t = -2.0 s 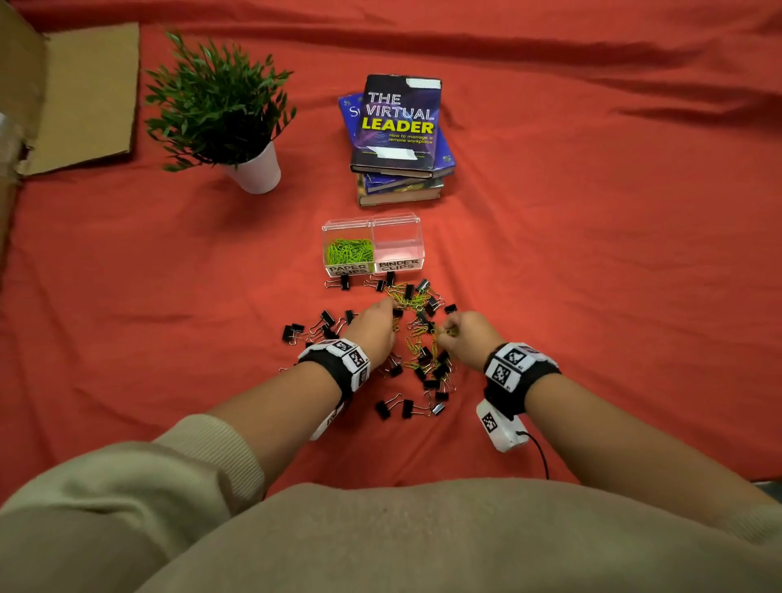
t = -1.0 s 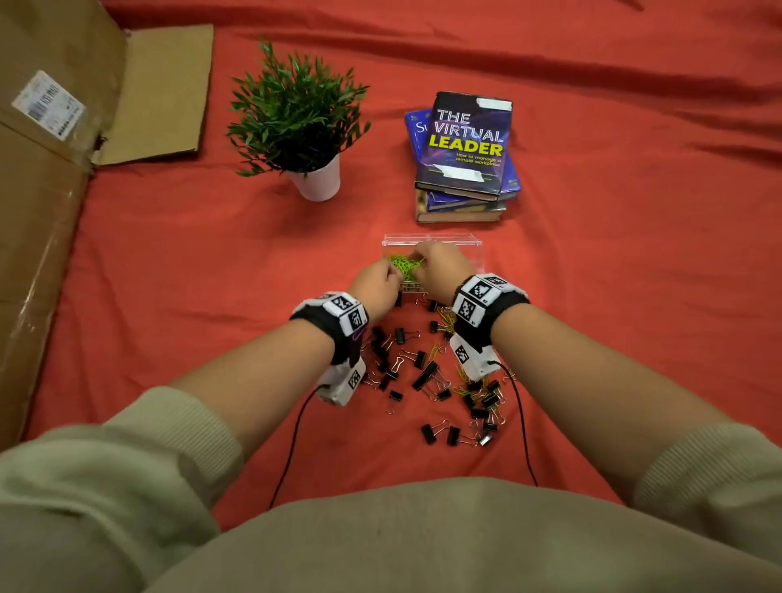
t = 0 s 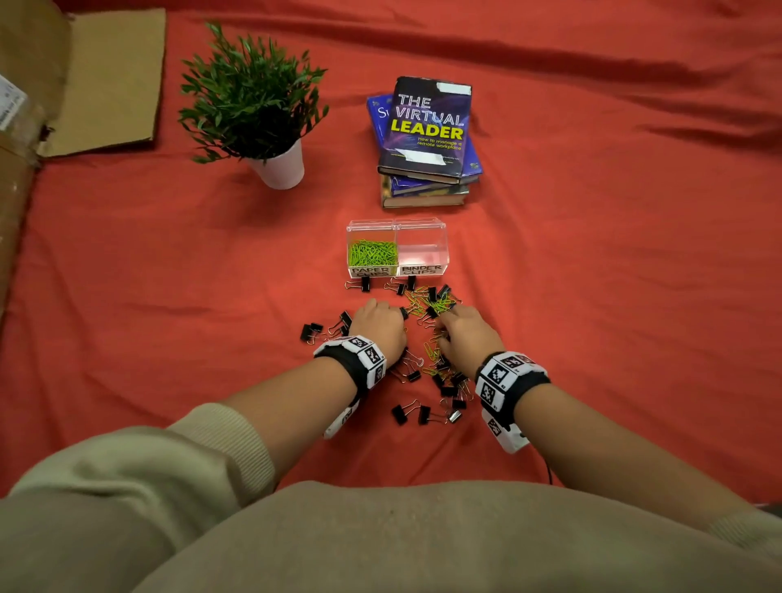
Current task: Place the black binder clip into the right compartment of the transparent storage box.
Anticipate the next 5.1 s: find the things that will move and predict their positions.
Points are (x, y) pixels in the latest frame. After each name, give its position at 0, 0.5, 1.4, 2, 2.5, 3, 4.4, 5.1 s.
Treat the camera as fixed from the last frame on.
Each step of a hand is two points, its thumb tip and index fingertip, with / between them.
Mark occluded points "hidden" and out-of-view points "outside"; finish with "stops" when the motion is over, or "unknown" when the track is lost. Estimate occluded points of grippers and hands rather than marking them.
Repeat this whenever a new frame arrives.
left hand: (401, 329)/(393, 320) (413, 332)/(419, 324) (417, 342)/(416, 340) (439, 337)/(435, 344) (425, 350)/(420, 344) (436, 346)/(431, 339) (439, 359)/(436, 362) (429, 359)/(424, 357)
right hand: (444, 336)/(442, 326) (463, 327)/(454, 321) (455, 351)/(465, 357) (483, 334)/(489, 333) (494, 345)/(496, 347) (474, 350)/(476, 350) (473, 371)/(453, 358) (467, 369)/(469, 372)

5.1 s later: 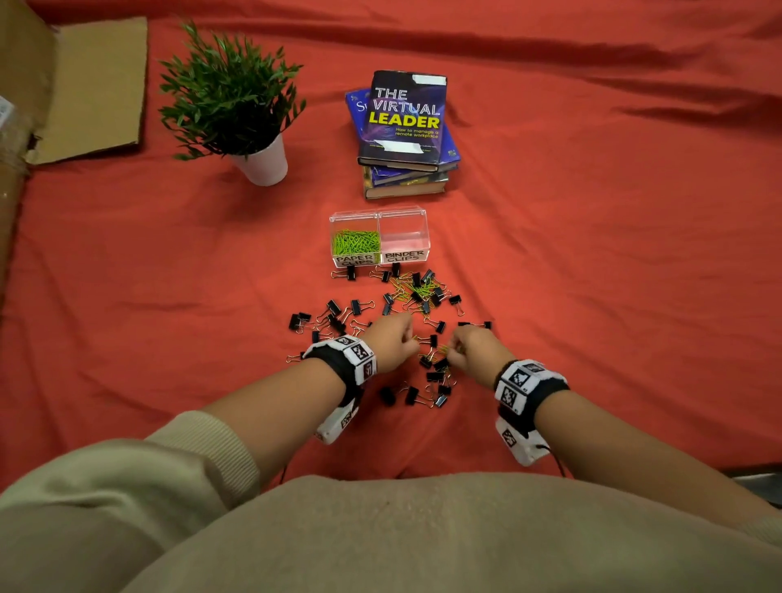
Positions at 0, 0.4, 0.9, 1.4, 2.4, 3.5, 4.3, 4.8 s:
black binder clip: (455, 300) (455, 300) (455, 300) (455, 300) (455, 300) hidden (431, 280) (453, 266)
bunch of green paper clips: (447, 351) (458, 327) (449, 352) (475, 333) (445, 339) hidden hidden hidden
left hand: (414, 341)/(409, 339) (410, 326)/(425, 334) (430, 357)/(418, 344) (409, 358)/(408, 348) (406, 296)/(401, 313) (381, 299)/(392, 291) (396, 299)/(387, 289) (397, 290)/(403, 275)
right hand: (452, 349)/(454, 353) (459, 330)/(445, 327) (441, 361)/(449, 360) (462, 335)/(468, 341) (436, 348)/(439, 354) (391, 223)/(371, 222) (426, 288)/(430, 278) (451, 273)/(443, 268)

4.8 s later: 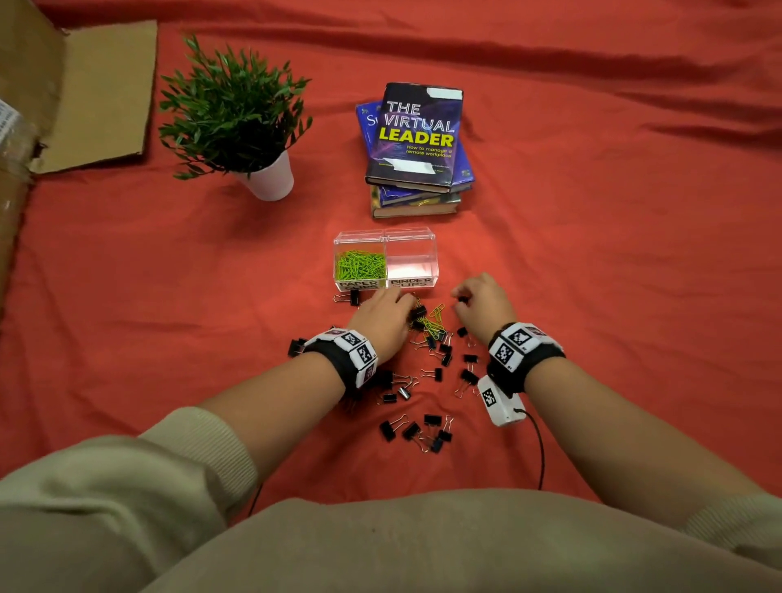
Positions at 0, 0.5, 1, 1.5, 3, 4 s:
bunch of green paper clips: (433, 323) (433, 323) (436, 330) (453, 319) (456, 333) hidden
left hand: (402, 320)/(409, 303) (404, 323)/(396, 307) (401, 327)/(417, 298) (403, 323)/(409, 318) (402, 294)/(394, 315) (390, 316)/(398, 306)
right hand: (461, 303)/(453, 297) (433, 327)/(433, 317) (437, 328)/(439, 331) (454, 313)/(442, 307) (441, 311)/(439, 326) (428, 342)/(438, 346)

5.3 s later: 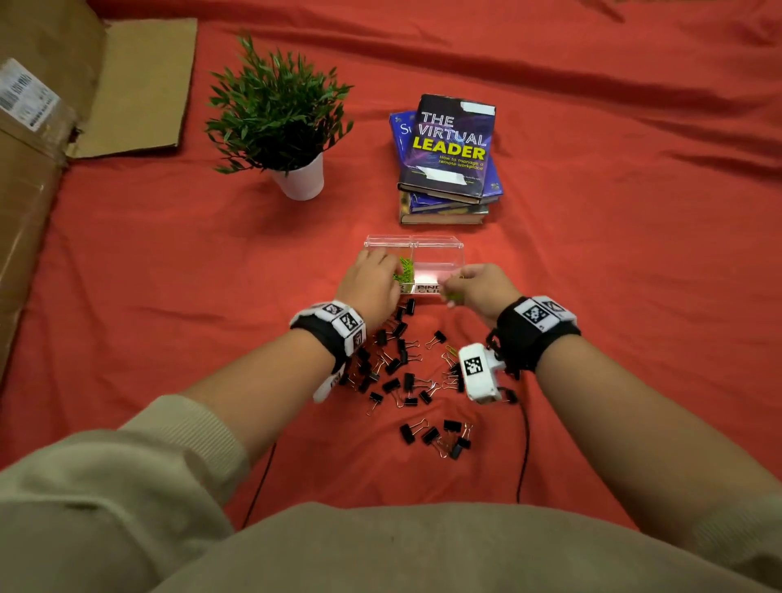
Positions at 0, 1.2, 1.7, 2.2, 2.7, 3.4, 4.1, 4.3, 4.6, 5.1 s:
black binder clip: (487, 308) (487, 308) (487, 308) (487, 308) (487, 308) (487, 308) (487, 308) (487, 308) (472, 324) hidden
black binder clip: (380, 298) (380, 298) (380, 298) (381, 308) (382, 318) (439, 271) (437, 274) (437, 274) hidden hidden
left hand: (396, 281)/(401, 271) (403, 338)/(400, 327) (386, 344)/(387, 333) (374, 322)/(379, 316) (375, 323)/(378, 310) (439, 274)/(441, 268) (425, 346)/(428, 331) (430, 365)/(433, 337) (410, 361)/(415, 346) (404, 353)/(413, 339)
right hand: (441, 285)/(440, 288) (450, 344)/(451, 349) (398, 268)/(393, 267) (417, 336)/(405, 324) (421, 349)/(421, 332) (436, 349)/(437, 346) (443, 261)/(444, 251) (484, 276)/(481, 264) (474, 339)/(469, 315) (451, 354)/(442, 332)

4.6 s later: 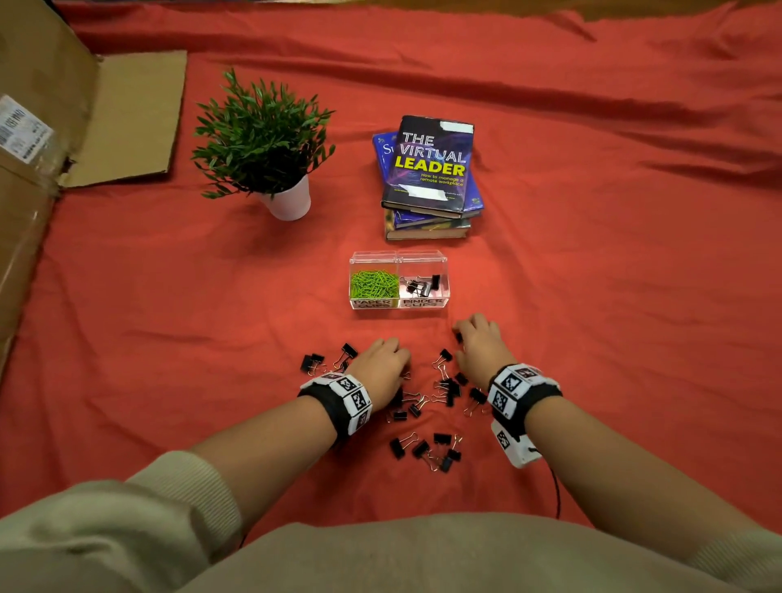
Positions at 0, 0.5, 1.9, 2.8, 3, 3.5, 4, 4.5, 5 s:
black binder clip: hidden hidden (370, 361) (405, 309) (419, 274) hidden hidden hidden hidden
black binder clip: hidden hidden hidden (446, 361) (454, 326) (427, 280) hidden hidden hidden
left hand: (399, 375)/(403, 359) (392, 367)/(402, 353) (369, 368)/(369, 352) (412, 315)/(415, 302) (420, 277)/(425, 272) (411, 292)/(414, 285) (393, 401)/(397, 385) (387, 406)/(387, 384) (382, 396)/(385, 383)
right hand: (462, 351)/(456, 328) (439, 367)/(430, 345) (441, 408)/(446, 360) (442, 369)/(441, 361) (453, 338)/(451, 330) (433, 279)/(433, 266) (447, 384)/(436, 378) (437, 413)/(427, 393) (434, 398)/(430, 388)

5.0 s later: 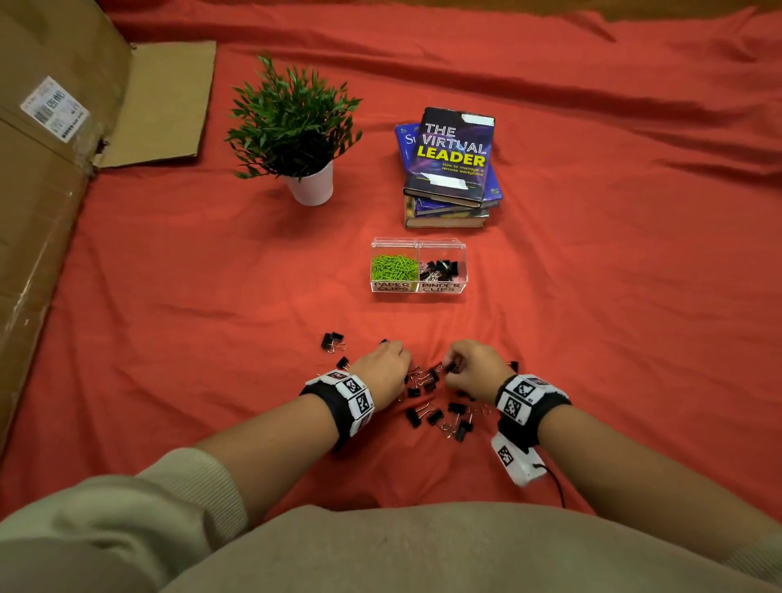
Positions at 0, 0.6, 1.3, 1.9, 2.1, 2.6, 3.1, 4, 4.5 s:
black binder clip: (455, 363) (444, 270) hidden hidden hidden hidden hidden hidden hidden
black binder clips: hidden hidden hidden hidden hidden (450, 375) (452, 364) (455, 283) (447, 263)
black binder clip: hidden hidden hidden hidden hidden hidden hidden (388, 354) (418, 303)
left hand: (399, 374)/(402, 362) (392, 363)/(393, 354) (444, 265)/(438, 254) (421, 384)/(418, 367) (422, 387)/(417, 373) (416, 397)/(412, 381) (409, 388)/(400, 379) (384, 359)/(382, 346) (425, 314)/(423, 304)
right hand: (449, 377)/(446, 368) (442, 278)/(441, 271) (456, 378)/(453, 378) (448, 365)/(449, 366) (452, 388)/(444, 376) (450, 384)/(447, 381) (446, 375)/(435, 368) (443, 293)/(442, 291) (461, 265)/(457, 259)

